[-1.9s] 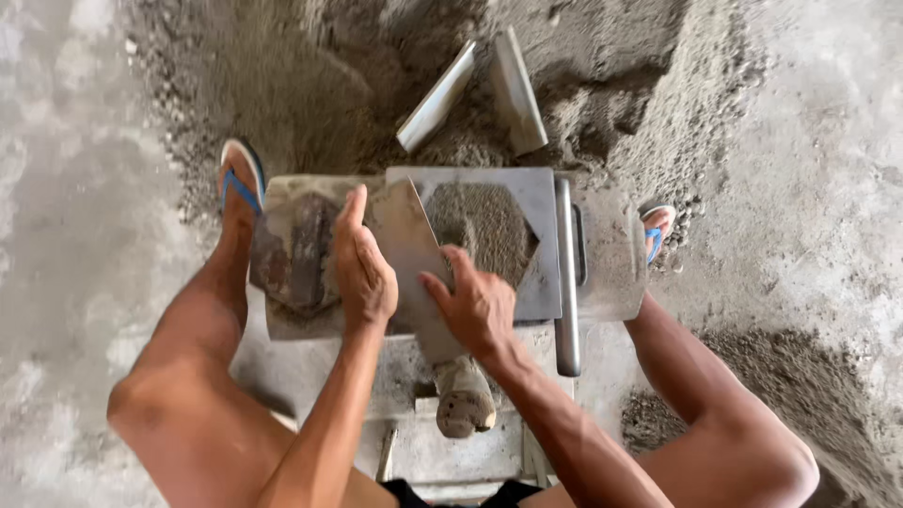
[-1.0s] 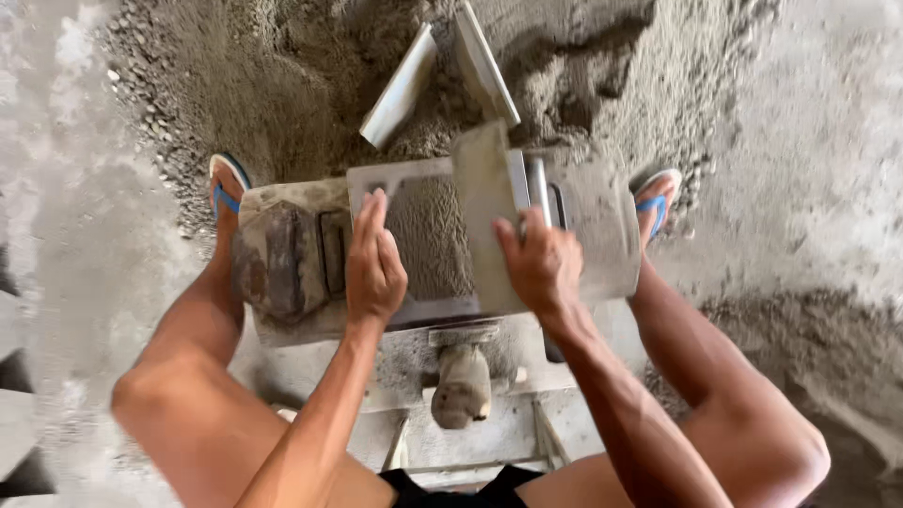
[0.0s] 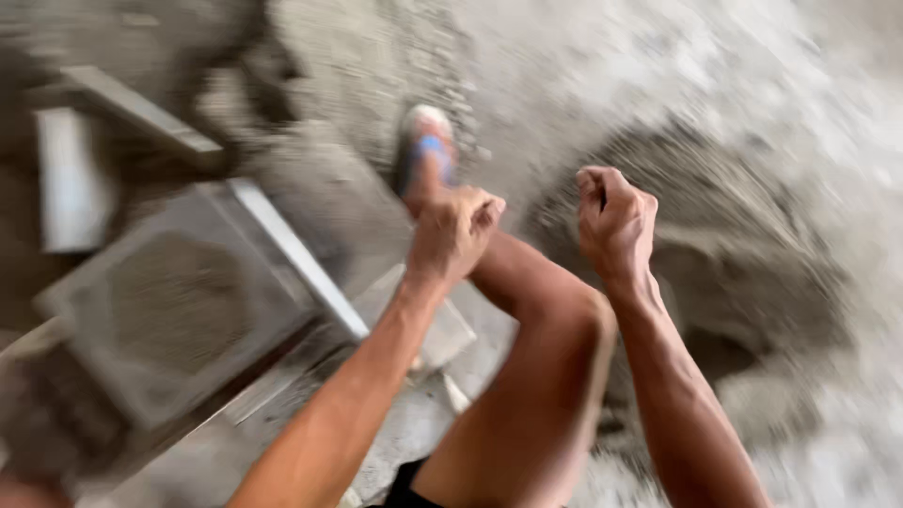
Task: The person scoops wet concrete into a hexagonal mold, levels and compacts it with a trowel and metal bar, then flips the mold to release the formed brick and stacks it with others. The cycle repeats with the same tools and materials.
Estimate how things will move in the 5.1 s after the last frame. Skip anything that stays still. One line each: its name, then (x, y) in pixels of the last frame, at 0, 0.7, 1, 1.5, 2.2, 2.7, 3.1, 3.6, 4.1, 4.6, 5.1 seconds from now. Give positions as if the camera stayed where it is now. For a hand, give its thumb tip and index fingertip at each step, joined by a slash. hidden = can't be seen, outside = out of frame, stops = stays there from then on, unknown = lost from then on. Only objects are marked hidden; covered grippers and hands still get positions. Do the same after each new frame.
hexagonal metal press lid: (63, 409) (38, 427) outside (148, 304) (214, 300) (216, 293) (239, 298) (218, 304) (208, 312) stops
round metal bar: (299, 258) (299, 258) (299, 258) (299, 258) (299, 258) (299, 258) (343, 278) (106, 282) outside (92, 317) (136, 349)
left hand: (502, 213)/(502, 214) (52, 433)/outside outside (114, 357)/(79, 323) (176, 343)/(159, 308) (180, 335)/(163, 299) (233, 308)/(191, 250) (192, 343)/(135, 272) (194, 416)/(79, 358) (192, 412)/(74, 357) (189, 412)/(70, 360)
right hand: (585, 182)/(583, 188) outside outside (123, 347)/(80, 318) (175, 331)/(159, 307) (194, 327)/(167, 295) (350, 275)/(364, 261) (5, 332)/(49, 295) outside (22, 393)/(93, 411) (39, 391)/(130, 387)

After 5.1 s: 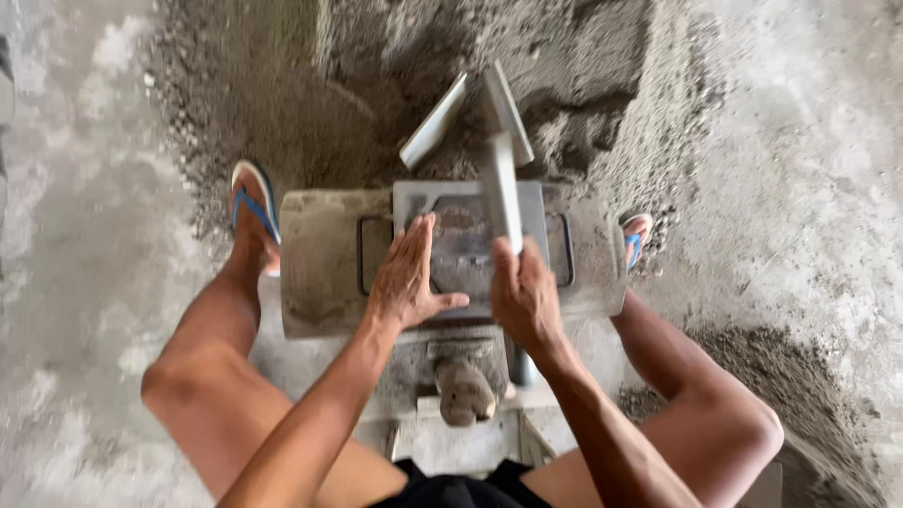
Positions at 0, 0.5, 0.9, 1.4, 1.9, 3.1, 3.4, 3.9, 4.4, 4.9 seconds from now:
round metal bar: (509, 254) (500, 292) (516, 286) (569, 208) (502, 285) (532, 296) (627, 265) stops
steel mold with hexagonal cavity and handles: (468, 254) (468, 254) (468, 254) (468, 254) (468, 254) (468, 254) (468, 254) (468, 254) (476, 284) (477, 261)
left hand: (472, 313)/(432, 229) (478, 312)/(438, 227) (478, 308)/(442, 226) (468, 290)/(436, 216) (469, 283)/(435, 214) (488, 283)/(450, 210) (605, 238)/(609, 240) (443, 177)/(443, 179) (376, 244)/(376, 268) (378, 222)/(376, 243)
right hand: (493, 246)/(496, 275) (479, 273)/(481, 310) (504, 265)/(500, 298) (527, 252)/(524, 283) (476, 277)/(483, 305) (537, 273)/(525, 305) (620, 261)/(636, 282) (623, 258)/(653, 251) (558, 236)/(556, 235) (563, 227)/(560, 225)

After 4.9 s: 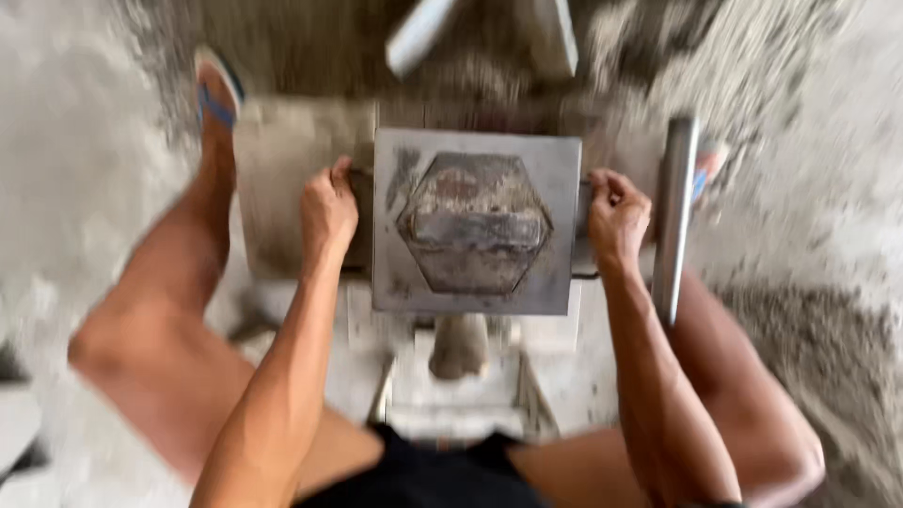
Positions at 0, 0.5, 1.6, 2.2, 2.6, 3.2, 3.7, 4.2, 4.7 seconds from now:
hexagonal metal press lid: (474, 224) (474, 224) (474, 423) (406, 314) (273, 233) (279, 225) (279, 225) hidden hidden
steel mold with hexagonal cavity and handles: (474, 223) (474, 368) (456, 342) (456, 342) (456, 342) (456, 342) (456, 342) (456, 342) hidden
left hand: (342, 169)/(346, 192) (369, 332)/(376, 353) (487, 470)/(480, 416) (423, 356)/(398, 313) (284, 234)/(248, 238) (343, 363)/(399, 339) (362, 364)/(413, 334) unknown
right hand: (596, 182)/(592, 178) (579, 343)/(569, 340) (504, 453)/(499, 418) (423, 358)/(419, 321) (268, 220)/(250, 217) (594, 363)/(568, 336) (571, 361)/(542, 323) unknown

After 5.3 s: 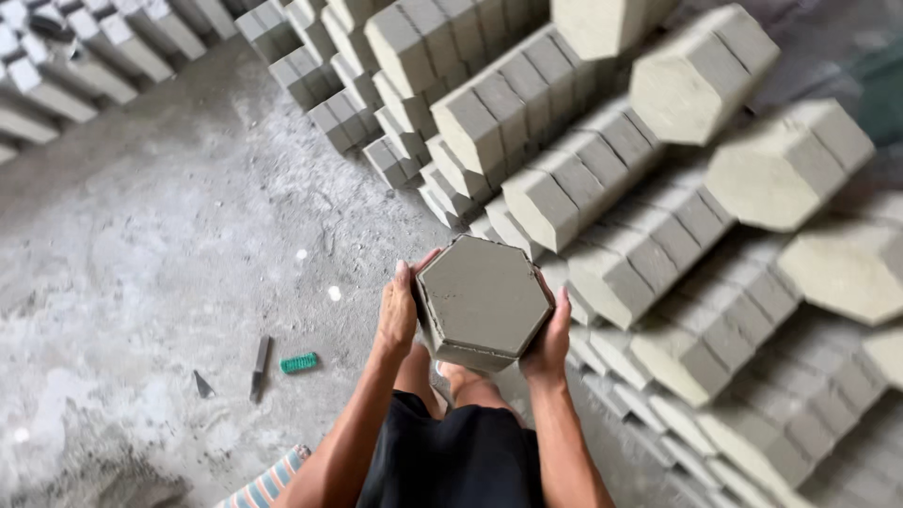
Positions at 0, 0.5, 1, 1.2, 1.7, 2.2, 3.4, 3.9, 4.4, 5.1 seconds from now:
hexagonal concrete brick: (483, 301) (343, 113) (295, 91) (332, 136) (367, 170) (377, 179) (377, 172) (377, 172) hidden hidden
black hexagonal base plate: hidden hidden hidden hidden (357, 192) (368, 197) (343, 188) (267, 186) outside outside
left hand: (400, 262)/(445, 263) (274, 73)/(310, 86) (271, 74)/(280, 59) (321, 114)/(331, 128) (359, 166)/(362, 160) (357, 183)/(368, 168) (309, 149)/(322, 157) (253, 114)/(230, 125) outside outside
right hand: (562, 285)/(532, 268) (412, 106)/(397, 111) (337, 127)/(336, 123) (361, 147)/(359, 152) (385, 167)/(383, 176) (394, 178)/(391, 190) (354, 199)/(354, 197) (246, 214)/(269, 214) outside outside

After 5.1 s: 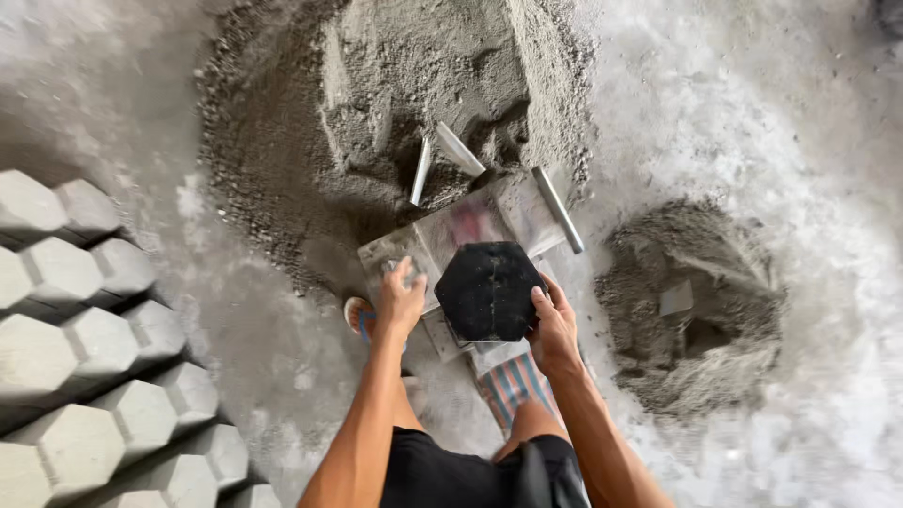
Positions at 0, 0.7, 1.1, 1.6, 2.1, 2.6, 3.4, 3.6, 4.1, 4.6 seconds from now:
steel mold with hexagonal cavity and handles: (459, 336) (459, 336) (459, 336) (459, 336) (495, 310) (514, 308) (467, 230) stops
black hexagonal base plate: (490, 291) (486, 257) (475, 250) (470, 240) stops
metal scoop blade with folded grip: (420, 171) (420, 171) (420, 171) (420, 171) (420, 171) (420, 171) (420, 171) (420, 171) (388, 125) (332, 59)
metal scoop blade with folded grip: (459, 150) (459, 150) (459, 150) (459, 150) (459, 150) (459, 150) (459, 150) (459, 150) (482, 85) (447, 25)
left hand: (423, 287)/(412, 268) (475, 247)/(460, 254) (475, 250)/(451, 245) (482, 289)/(482, 284) (447, 318)/(444, 329) (456, 321)/(460, 328) (414, 249)/(407, 245) (413, 236)/(405, 232) (383, 137)/(384, 138) (344, 77)/(343, 81)
right hand: (539, 296)/(542, 282) (508, 241)/(505, 233) (495, 236)/(497, 223) (529, 268)/(528, 265) (535, 286)/(539, 278) (558, 260)/(561, 275) (510, 194)/(510, 197) (504, 183)/(505, 181) (485, 84)/(485, 88) (450, 37)/(452, 39)

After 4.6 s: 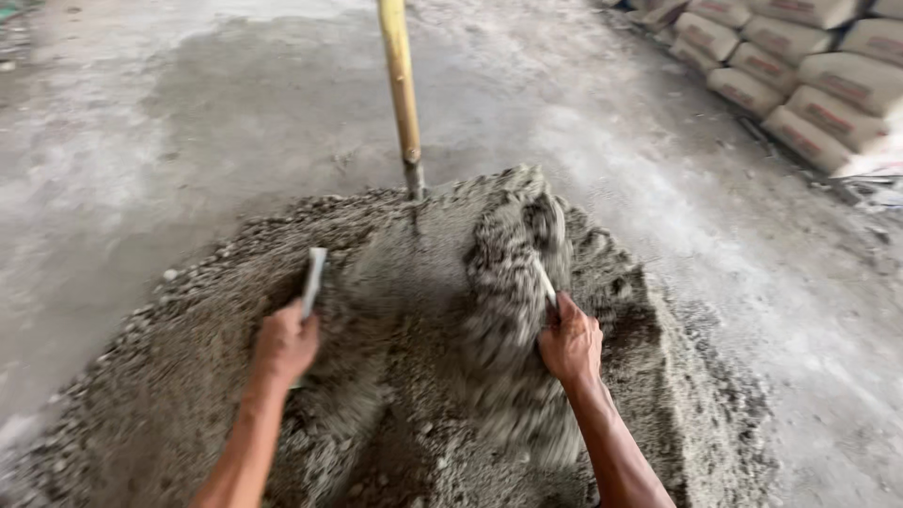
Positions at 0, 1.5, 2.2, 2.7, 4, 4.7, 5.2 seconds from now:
metal scoop blade with folded grip: (310, 296) outside outside outside outside outside outside
metal scoop blade with folded grip: (546, 294) outside outside outside outside outside outside
left hand: (317, 333)/(315, 338) outside outside outside outside outside outside
right hand: (551, 325)/(554, 328) outside outside outside outside outside outside

